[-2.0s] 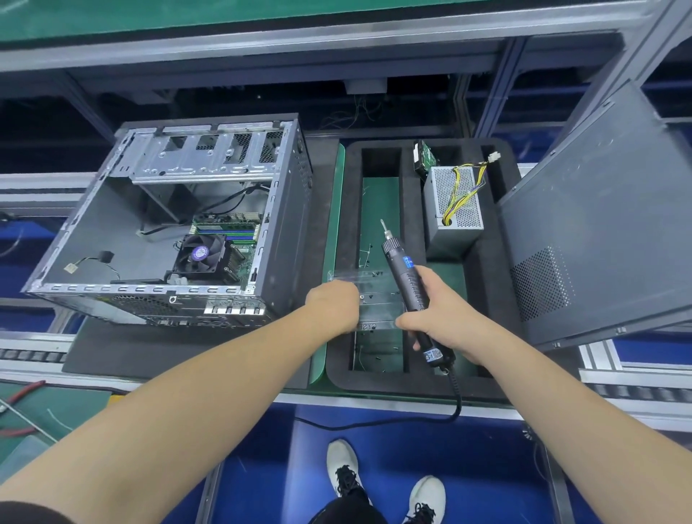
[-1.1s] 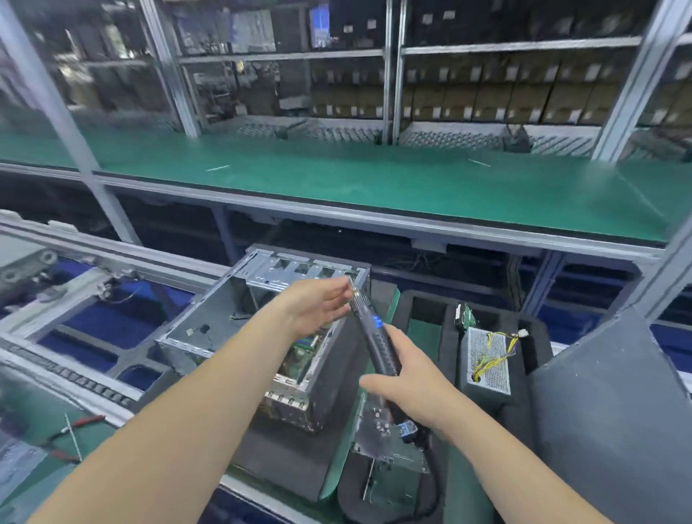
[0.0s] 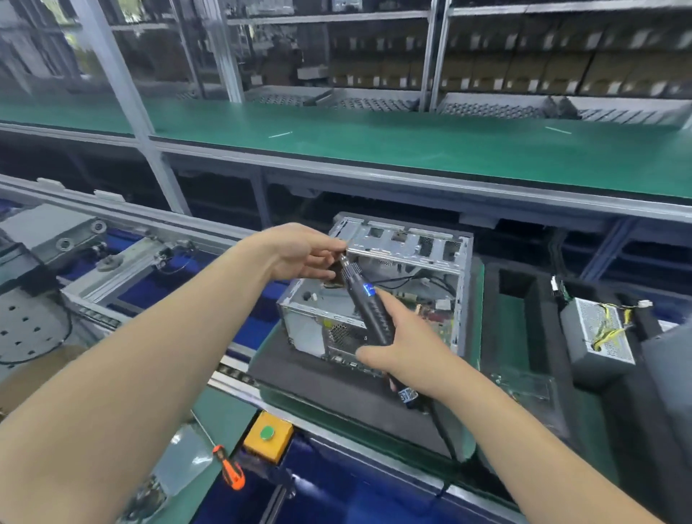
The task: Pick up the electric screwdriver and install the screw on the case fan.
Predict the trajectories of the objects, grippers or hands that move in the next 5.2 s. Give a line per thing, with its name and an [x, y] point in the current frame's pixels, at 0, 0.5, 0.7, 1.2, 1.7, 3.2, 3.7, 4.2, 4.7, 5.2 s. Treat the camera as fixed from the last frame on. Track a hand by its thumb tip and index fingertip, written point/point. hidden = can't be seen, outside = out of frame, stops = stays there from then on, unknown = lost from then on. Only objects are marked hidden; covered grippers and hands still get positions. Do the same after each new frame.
black corded electric screwdriver: [375, 318] [324, 345] [329, 357] [332, 391] [312, 404] [311, 397] [312, 396] [312, 396] [312, 391] [313, 386]
left hand: [348, 250]/[345, 255] [345, 273]/[341, 279] [346, 278]/[343, 289] [341, 308]/[318, 319] [337, 313]/[323, 319] [325, 326]/[341, 309] [326, 325]/[341, 308] [327, 325]/[341, 309] [317, 325]/[337, 322] [318, 326]/[331, 325]
right hand: [357, 352]/[362, 286] [297, 365]/[315, 318] [294, 376]/[336, 320] [301, 412]/[334, 360] [282, 424]/[312, 375] [280, 411]/[315, 371] [281, 410]/[316, 371] [284, 409]/[315, 370] [289, 404]/[315, 365] [290, 403]/[320, 368]

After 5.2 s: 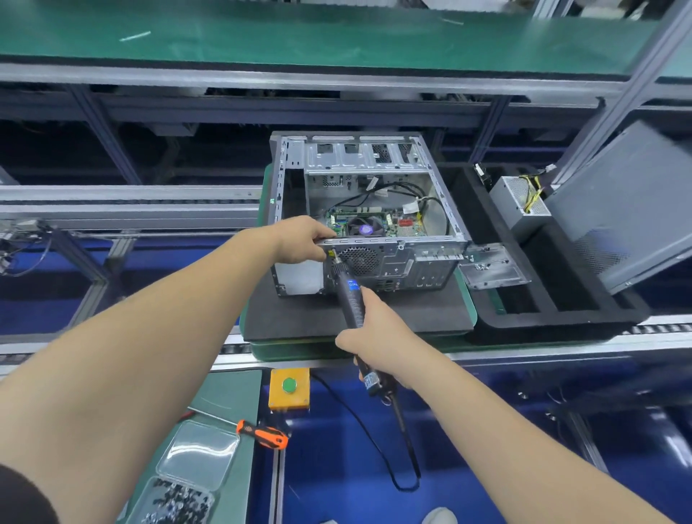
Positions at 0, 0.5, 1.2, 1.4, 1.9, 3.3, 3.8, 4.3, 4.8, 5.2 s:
black corded electric screwdriver: [355, 313] [358, 310] [423, 276] [504, 263] [540, 260] [526, 248] [531, 218] [528, 162] [517, 161] [515, 165]
left hand: [322, 257]/[334, 252] [332, 259]/[331, 247] [362, 234]/[343, 218] [431, 215]/[420, 206] [481, 269]/[482, 269] [471, 278]/[467, 275] [484, 201]/[491, 208] [461, 110]/[470, 121] [452, 102]/[456, 114] [450, 106]/[454, 113]
right hand: [343, 338]/[349, 296] [333, 337]/[352, 306] [406, 307]/[407, 265] [487, 284]/[499, 237] [537, 279]/[529, 249] [534, 265]/[510, 238] [531, 235]/[518, 210] [534, 185]/[507, 150] [522, 186]/[497, 145] [519, 190]/[496, 150]

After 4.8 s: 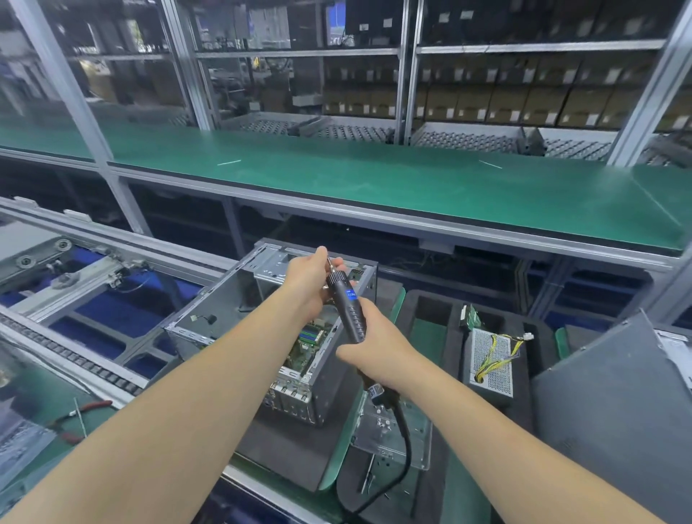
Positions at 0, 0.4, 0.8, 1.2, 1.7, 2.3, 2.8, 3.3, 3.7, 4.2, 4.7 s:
black corded electric screwdriver: [355, 322] [348, 326] [345, 328] [322, 333] [245, 362] [183, 476] [214, 462] [215, 459] [213, 460] [214, 457] [214, 451]
left hand: [326, 252]/[334, 262] [321, 255]/[328, 261] [312, 253]/[320, 260] [295, 267]/[303, 271] [245, 294]/[250, 298] [231, 402]/[228, 404] [250, 393]/[248, 396] [249, 393]/[250, 397] [250, 359]/[256, 346] [251, 367]/[233, 357] [249, 369]/[235, 355]
right hand: [339, 350]/[345, 301] [332, 353]/[339, 305] [326, 354]/[334, 305] [305, 362]/[311, 315] [219, 391]/[248, 336] [148, 501]/[194, 447] [183, 480]/[234, 434] [183, 477]/[236, 435] [182, 476]/[235, 434] [189, 478]/[240, 432] [185, 474]/[244, 427]

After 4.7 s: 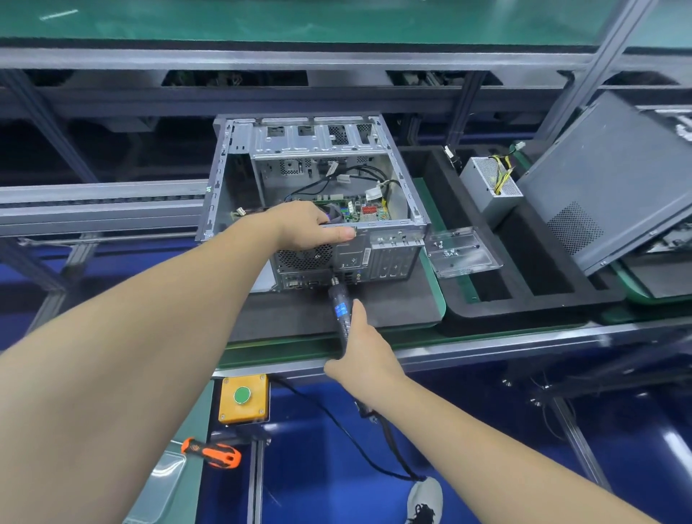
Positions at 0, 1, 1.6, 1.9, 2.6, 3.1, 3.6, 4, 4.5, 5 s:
black corded electric screwdriver: [345, 333] [499, 243] [509, 231] [500, 223] [497, 226] [495, 228] [508, 150] [513, 105] [495, 119] [446, 157]
left hand: [355, 234]/[307, 239] [418, 161]/[407, 178] [441, 269]/[429, 265] [439, 268]/[424, 269] [428, 268]/[424, 265] [440, 226]/[448, 233] [434, 105]/[445, 103] [427, 42]/[434, 50] [404, 59]/[409, 73] [362, 91]/[354, 86]
right hand: [331, 364]/[358, 300] [481, 256]/[491, 229] [499, 239]/[507, 225] [493, 231]/[494, 219] [493, 235]/[489, 223] [489, 236]/[488, 223] [502, 163]/[501, 152] [503, 118]/[506, 105] [495, 132]/[474, 115] [458, 194]/[407, 106]

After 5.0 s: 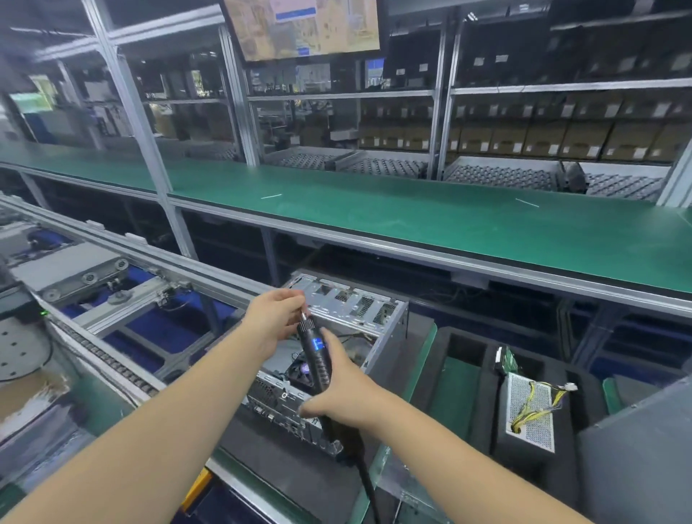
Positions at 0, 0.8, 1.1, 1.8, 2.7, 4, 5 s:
black corded electric screwdriver: [322, 376] [182, 462] [198, 467] [199, 462] [201, 473] [206, 463] [215, 455]
left hand: [304, 304]/[305, 298] [231, 403]/[232, 402] [250, 407]/[254, 411] [249, 403]/[253, 408] [257, 375]/[259, 372] [249, 408]/[251, 409] [236, 411]/[243, 427]
right hand: [296, 412]/[320, 326] [151, 482]/[214, 415] [171, 482]/[232, 424] [173, 478]/[234, 424] [175, 487]/[236, 437] [178, 478]/[239, 425] [178, 473]/[243, 418]

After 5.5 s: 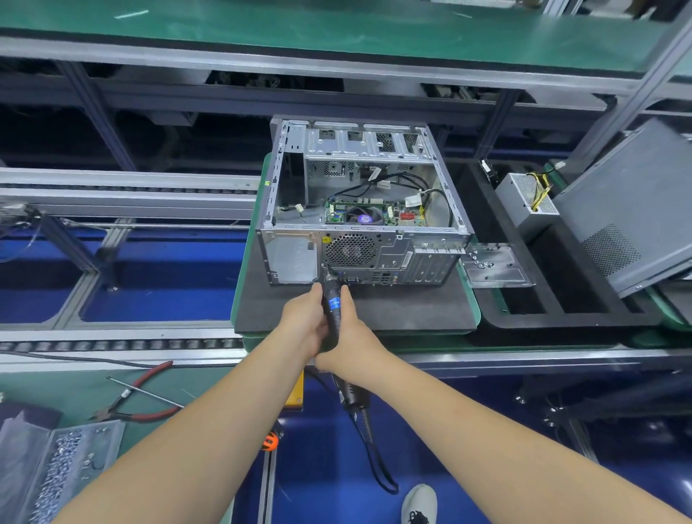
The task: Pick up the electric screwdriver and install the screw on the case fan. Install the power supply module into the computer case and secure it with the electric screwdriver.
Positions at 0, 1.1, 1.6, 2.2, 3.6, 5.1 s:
black corded electric screwdriver: [334, 330] [251, 398] outside outside hidden hidden
grey power supply with yellow wires: [527, 204] hidden hidden hidden [533, 195] [572, 53]
left hand: [321, 286]/[333, 298] [202, 361]/[205, 364] outside outside [537, 188]/[537, 196] [609, 41]/[568, 24]
right hand: [315, 363]/[347, 284] [234, 397]/[241, 379] outside outside [527, 198]/[547, 202] [574, 72]/[542, 98]

